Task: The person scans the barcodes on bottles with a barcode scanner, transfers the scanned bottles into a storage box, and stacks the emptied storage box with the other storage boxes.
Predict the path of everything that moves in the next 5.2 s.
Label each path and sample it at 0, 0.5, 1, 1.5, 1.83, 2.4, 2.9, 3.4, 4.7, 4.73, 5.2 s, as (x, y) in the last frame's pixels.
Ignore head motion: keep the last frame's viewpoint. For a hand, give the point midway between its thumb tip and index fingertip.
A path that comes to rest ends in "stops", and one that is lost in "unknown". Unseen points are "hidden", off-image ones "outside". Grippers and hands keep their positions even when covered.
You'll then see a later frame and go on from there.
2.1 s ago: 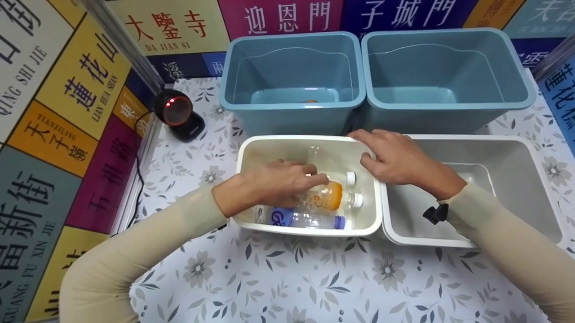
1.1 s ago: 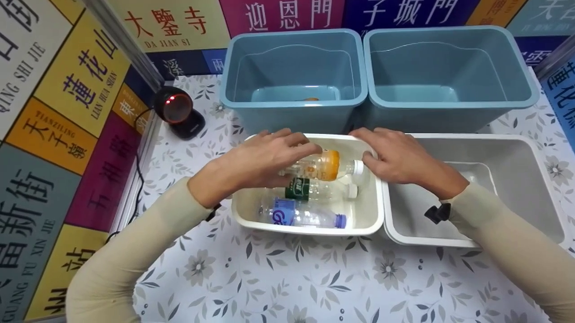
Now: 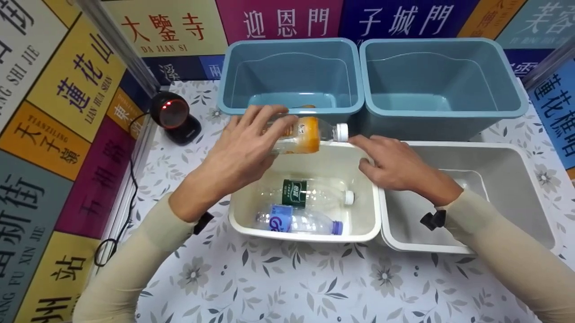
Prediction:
clear bottle with orange label: (283, 135) (268, 125) (254, 124) (237, 117) (224, 117) (203, 112) (189, 110) (175, 112) stops
left hand: (290, 131) (275, 124) (263, 123) (248, 118) (235, 118) (212, 111) (200, 107) (187, 111) (186, 113) stops

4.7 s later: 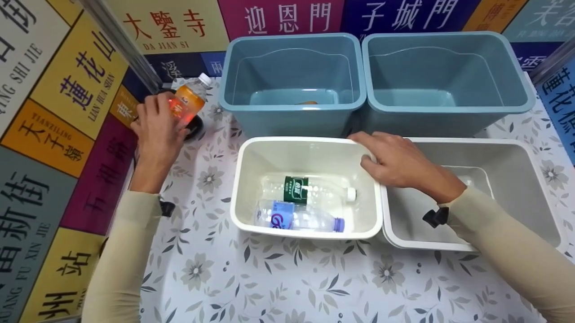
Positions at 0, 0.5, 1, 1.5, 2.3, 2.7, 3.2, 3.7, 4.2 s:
clear bottle with orange label: (175, 110) (176, 108) (174, 108) (176, 109) (175, 100) (178, 91) (190, 82) (199, 75) (216, 72)
left hand: (187, 110) (184, 107) (184, 105) (184, 104) (186, 94) (190, 82) (198, 75) (206, 69) (226, 67)

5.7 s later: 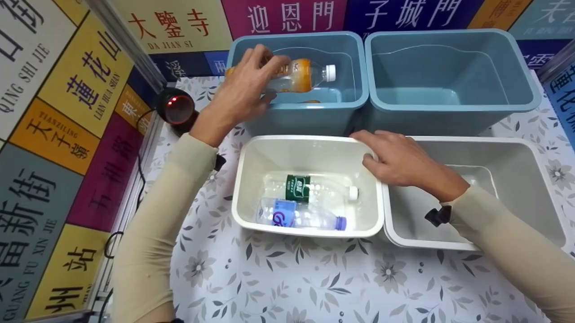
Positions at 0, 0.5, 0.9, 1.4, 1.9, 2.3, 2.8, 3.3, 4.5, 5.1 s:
clear bottle with orange label: (279, 76) (291, 78) (301, 75) (299, 72) (294, 86) (291, 88) (292, 91) stops
left hand: (287, 76) (299, 78) (309, 75) (307, 71) (305, 69) (304, 77) (304, 84) (309, 95) (325, 140) (331, 154)

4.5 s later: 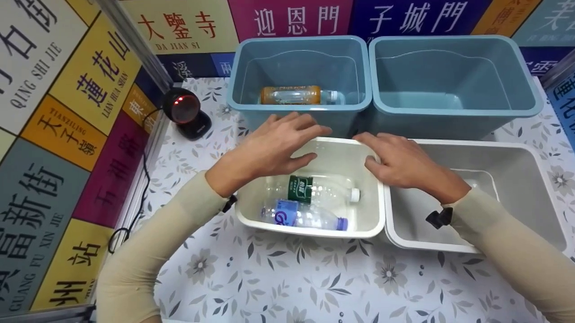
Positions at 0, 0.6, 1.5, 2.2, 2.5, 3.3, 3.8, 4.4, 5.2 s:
clear bottle with green label: (309, 189) (309, 189) (309, 189) (309, 189) (309, 189) (310, 187) (312, 180) (313, 175) (308, 166)
left hand: (328, 141) (333, 155) (335, 175) (334, 182) (335, 184) (331, 184) (335, 183) (340, 176) (339, 165)

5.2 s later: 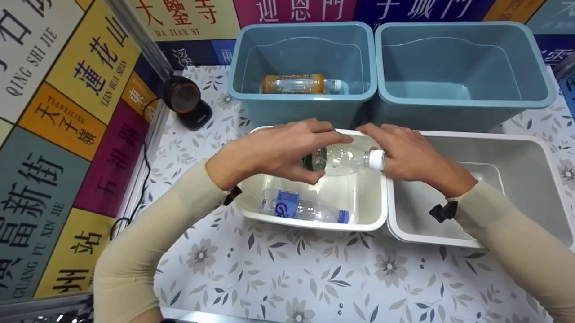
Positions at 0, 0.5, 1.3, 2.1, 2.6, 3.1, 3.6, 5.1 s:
clear bottle with green label: (310, 158) (309, 151) (289, 139) (248, 122) (218, 116) (203, 108) (200, 101) (193, 97)
left hand: (342, 156) (343, 146) (323, 129) (280, 109) (244, 96) (227, 90) (220, 83) (207, 80)

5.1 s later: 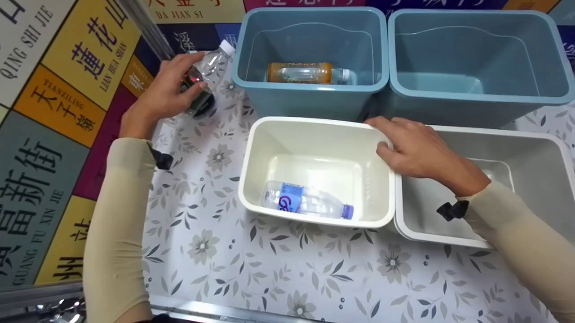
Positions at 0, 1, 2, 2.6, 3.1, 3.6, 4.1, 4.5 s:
clear bottle with green label: (196, 84) (192, 81) (192, 73) (205, 60) (224, 52) (241, 49) (265, 46) (280, 44)
left hand: (210, 67) (204, 62) (204, 51) (223, 43) (244, 41) (265, 38) (292, 35) (308, 33)

